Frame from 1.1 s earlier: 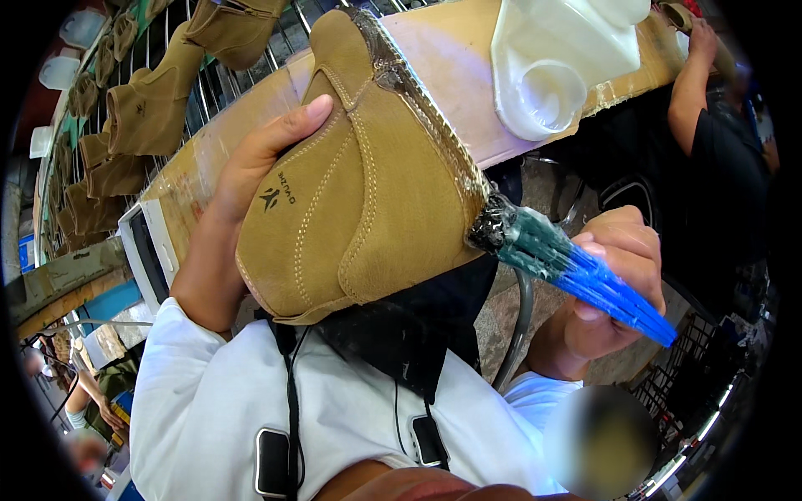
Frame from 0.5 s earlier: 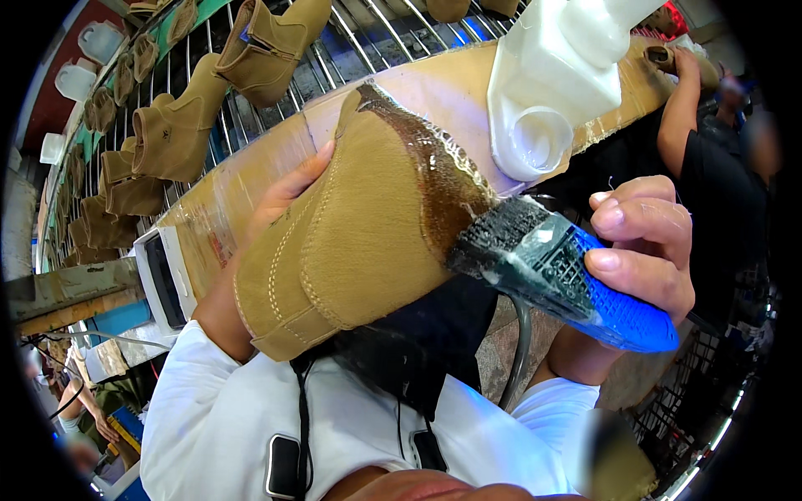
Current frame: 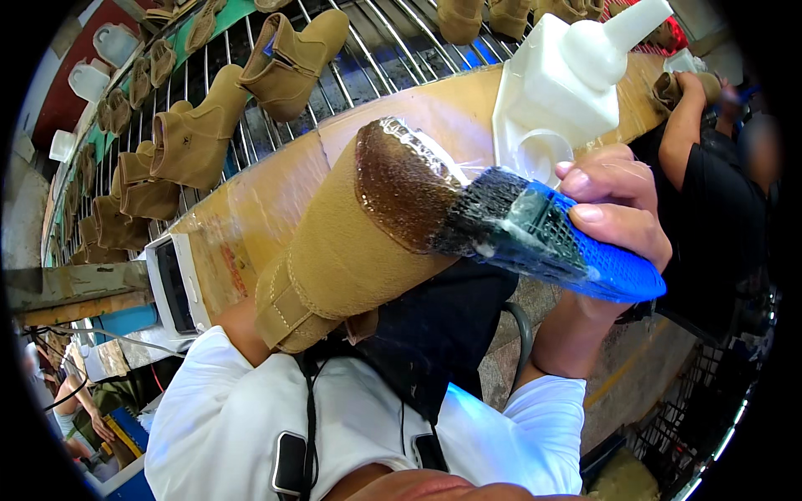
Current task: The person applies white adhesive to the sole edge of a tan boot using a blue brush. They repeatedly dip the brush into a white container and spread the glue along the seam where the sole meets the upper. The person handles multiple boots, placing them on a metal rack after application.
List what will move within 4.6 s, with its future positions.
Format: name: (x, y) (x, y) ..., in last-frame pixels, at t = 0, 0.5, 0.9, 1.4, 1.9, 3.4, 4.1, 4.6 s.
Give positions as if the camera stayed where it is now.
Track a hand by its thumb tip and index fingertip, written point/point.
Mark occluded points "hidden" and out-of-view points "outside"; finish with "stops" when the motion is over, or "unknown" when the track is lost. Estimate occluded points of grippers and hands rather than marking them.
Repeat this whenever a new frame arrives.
tan suede boot: (361, 232) (356, 225) (374, 251) (348, 180) (379, 45) (425, 61) stops
tan suede boot: (198, 134) (198, 134) (198, 134) (198, 134) hidden (183, 98) (335, 130) (336, 240)
blue glue brush: (549, 238) (548, 188) (467, 167) (531, 253) (594, 212) (568, 157) (543, 157) (543, 158)
left hand: (362, 204)/(419, 207) (328, 210)/(384, 211) (358, 199)/(400, 204) (336, 124)/(370, 126) (408, 35)/(392, 24) (241, 140)/(179, 91) (357, 202)/(356, 131) (349, 203)/(356, 165)
right hand: (557, 247)/(566, 215) (550, 199)/(552, 164) (474, 171)/(468, 149) (536, 266)/(537, 242) (594, 229)/(599, 206) (563, 163)/(576, 159) (538, 163)/(546, 156) (541, 171)/(544, 158)

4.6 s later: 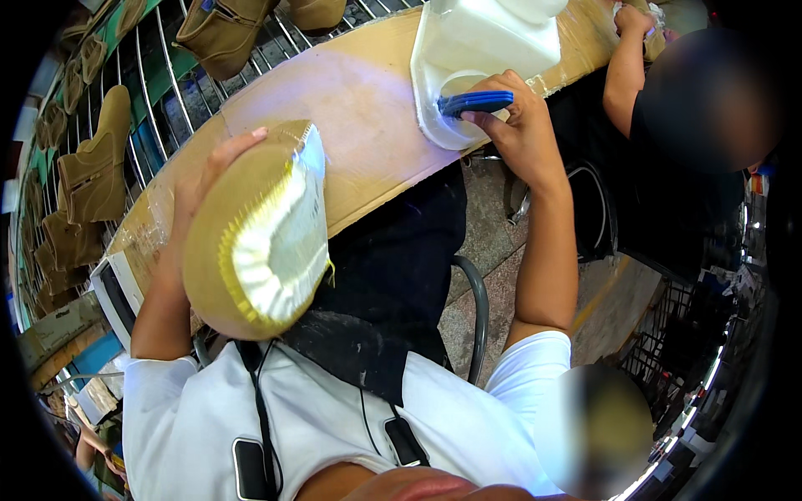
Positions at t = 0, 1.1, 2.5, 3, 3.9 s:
tan suede boot: (257, 225) (294, 246) (303, 248) (307, 251) (313, 250)
blue glue brush: (474, 103) (502, 98) (377, 145) (383, 184) (425, 309)
left hand: (258, 186)/(257, 143) (282, 222)/(273, 182) (282, 232)/(290, 213) (281, 230)/(291, 214) (292, 229)/(292, 198)
right hand: (472, 117)/(474, 103) (503, 104)/(504, 94) (381, 140)/(382, 138) (391, 186)/(390, 167) (432, 325)/(416, 271)

